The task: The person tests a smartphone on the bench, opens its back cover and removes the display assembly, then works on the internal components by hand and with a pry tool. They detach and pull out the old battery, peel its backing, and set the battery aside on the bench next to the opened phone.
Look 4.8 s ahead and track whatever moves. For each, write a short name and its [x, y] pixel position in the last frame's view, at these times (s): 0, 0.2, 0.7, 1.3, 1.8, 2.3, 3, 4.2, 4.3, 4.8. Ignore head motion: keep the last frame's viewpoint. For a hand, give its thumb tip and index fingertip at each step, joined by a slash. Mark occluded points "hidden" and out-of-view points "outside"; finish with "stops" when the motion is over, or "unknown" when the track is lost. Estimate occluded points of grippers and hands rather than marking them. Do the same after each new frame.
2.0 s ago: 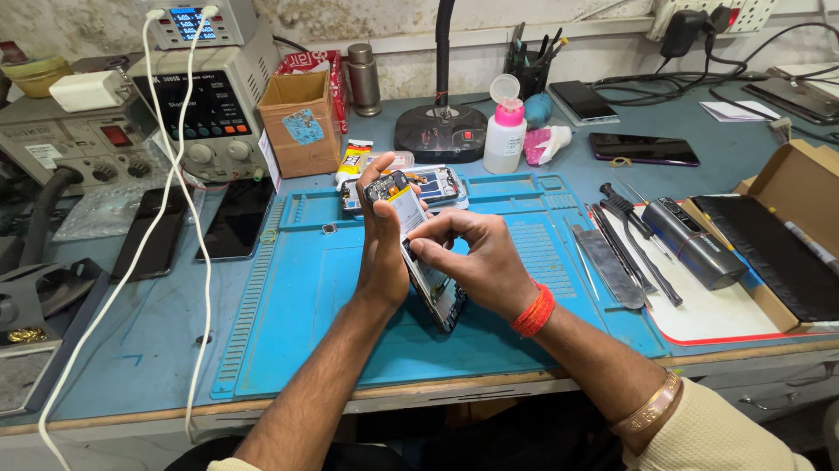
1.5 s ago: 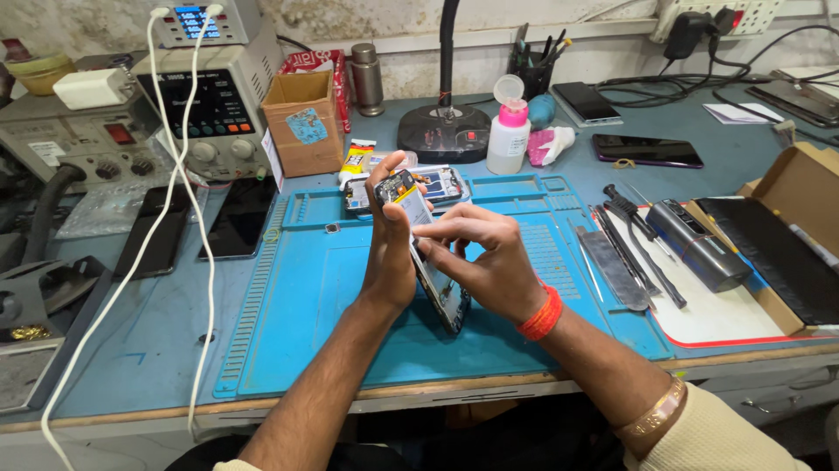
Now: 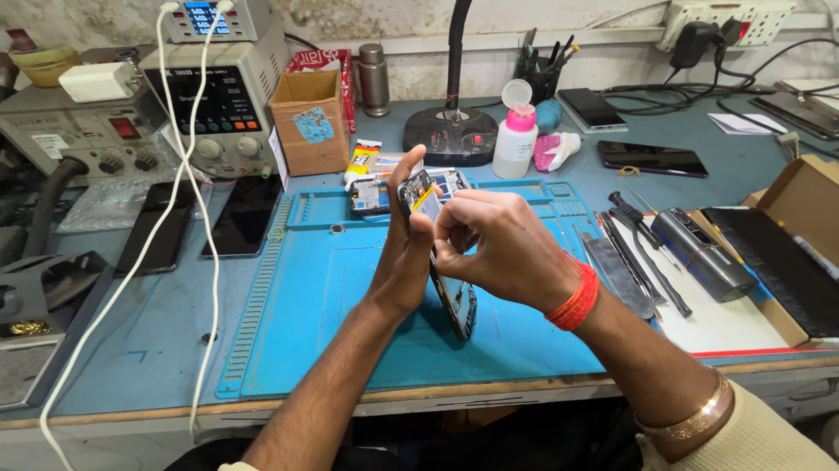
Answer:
left hand: [410, 223]/[418, 151] [417, 222]/[423, 151] [417, 230]/[425, 154] [406, 224]/[426, 157] [410, 223]/[428, 158] [399, 223]/[425, 155] [393, 223]/[427, 164] [391, 217]/[424, 164] [394, 217]/[425, 164] [398, 219]/[428, 165]
right hand: [441, 249]/[448, 239] [441, 253]/[451, 248] [448, 246]/[446, 248] [440, 248]/[439, 253] [444, 252]/[446, 254] [451, 233]/[439, 234] [429, 247]/[434, 249] [445, 282]/[445, 272] [446, 278]/[444, 269] [448, 273]/[452, 265]

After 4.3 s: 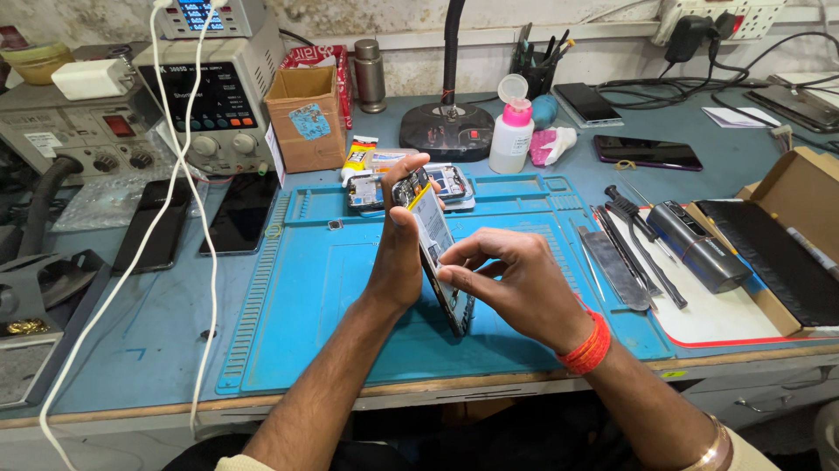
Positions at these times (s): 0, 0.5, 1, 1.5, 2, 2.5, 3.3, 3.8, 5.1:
opened smartphone with exposed battery: [434, 250] [435, 250] [438, 251] [440, 252] [438, 251] [440, 255] [440, 252] [441, 255] [456, 243]
left hand: [392, 213]/[422, 159] [396, 214]/[425, 160] [400, 212]/[428, 159] [407, 211]/[435, 163] [404, 211]/[430, 162] [421, 221]/[437, 168] [419, 216]/[435, 167] [427, 221]/[439, 168] [441, 198]/[423, 147]
right hand: [444, 273]/[442, 264] [446, 268]/[449, 260] [451, 265]/[450, 275] [455, 272]/[454, 281] [451, 279]/[452, 271] [452, 279]/[459, 280] [460, 293]/[459, 285] [456, 299]/[463, 297] [461, 254]/[468, 220]

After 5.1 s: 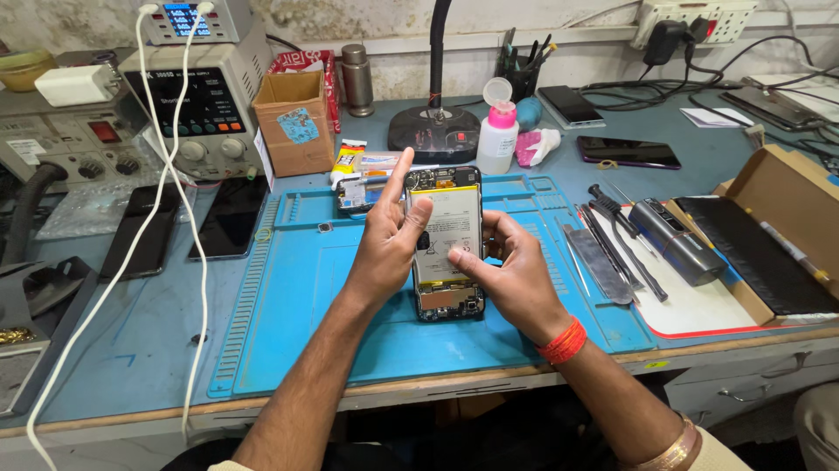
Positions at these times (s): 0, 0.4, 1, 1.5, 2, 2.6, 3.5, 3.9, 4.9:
left hand: [430, 200]/[411, 149] [424, 200]/[408, 150] [424, 203]/[408, 153] [434, 208]/[414, 149] [440, 211]/[425, 150] [448, 212]/[432, 150] [446, 206]/[432, 146] [453, 210]/[442, 157] [461, 218]/[449, 169]
right hand: [451, 254]/[456, 221] [453, 254]/[459, 212] [494, 254]/[494, 243] [480, 268]/[479, 254] [485, 267]/[483, 255] [485, 269]/[483, 257] [484, 266]/[483, 257] [481, 272]/[479, 262] [487, 272]/[487, 264]

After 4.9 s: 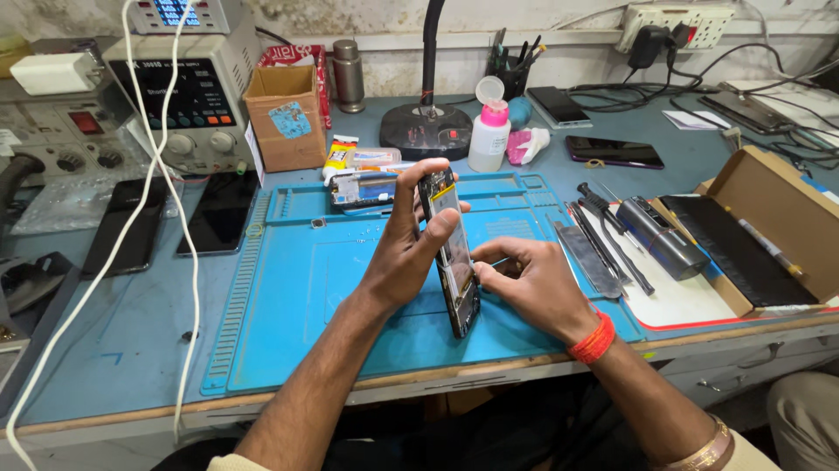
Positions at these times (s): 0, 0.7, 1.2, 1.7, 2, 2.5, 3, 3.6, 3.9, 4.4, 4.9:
right hand: [479, 269]/[478, 261] [470, 265]/[476, 267] [470, 263]/[473, 260] [467, 262]/[471, 267] [468, 252]/[468, 243] [459, 251]/[473, 248] [466, 244]/[468, 239] [456, 243]/[471, 246] [462, 237]/[471, 242] [460, 234]/[472, 229] [463, 228]/[471, 234]

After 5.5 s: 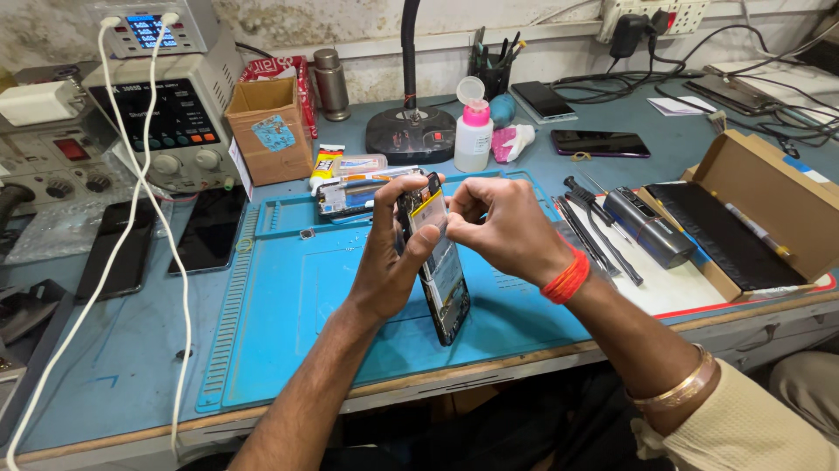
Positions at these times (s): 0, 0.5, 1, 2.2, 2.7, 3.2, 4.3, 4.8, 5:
left hand: [436, 229]/[422, 181] [434, 229]/[426, 181] [436, 227]/[426, 178] [406, 220]/[419, 171] [399, 218]/[416, 160] [400, 220]/[413, 157] [405, 220]/[395, 153] stops
right hand: [449, 219]/[461, 220] [460, 212]/[466, 220] [461, 210]/[466, 212] [478, 206]/[454, 215] [464, 234]/[466, 203] [486, 205]/[468, 203] [426, 259]/[423, 241] [421, 259]/[422, 247] [420, 264]/[426, 251]

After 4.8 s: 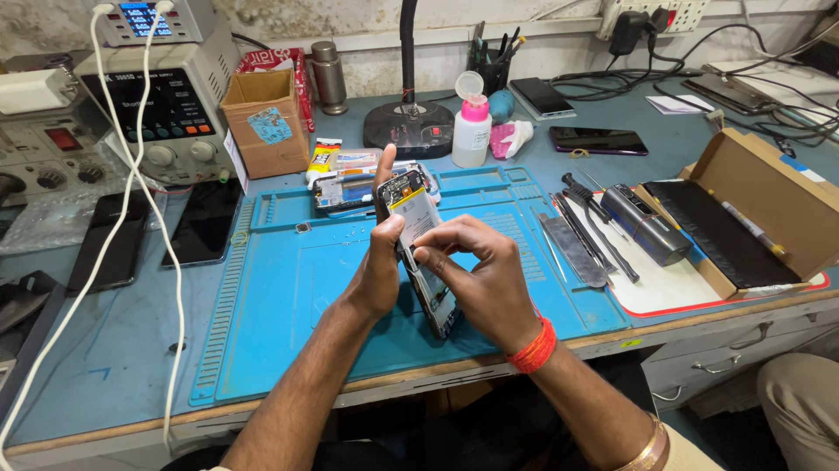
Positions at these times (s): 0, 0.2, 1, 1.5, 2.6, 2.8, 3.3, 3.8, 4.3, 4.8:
left hand: [398, 219]/[391, 149] [397, 218]/[390, 150] [400, 218]/[391, 150] [403, 221]/[394, 149] [409, 226]/[396, 148] [414, 226]/[392, 146] [414, 217]/[386, 143] [411, 217]/[386, 146] [414, 221]/[386, 147] [423, 232]/[398, 156]
right hand: [418, 255]/[419, 242] [417, 259]/[423, 246] [421, 248]/[419, 236] [424, 259]/[431, 249] [432, 255]/[436, 267] [452, 223]/[442, 239] [454, 300]/[457, 287] [451, 305]/[457, 296] [447, 270]/[453, 260] [426, 267]/[442, 290]

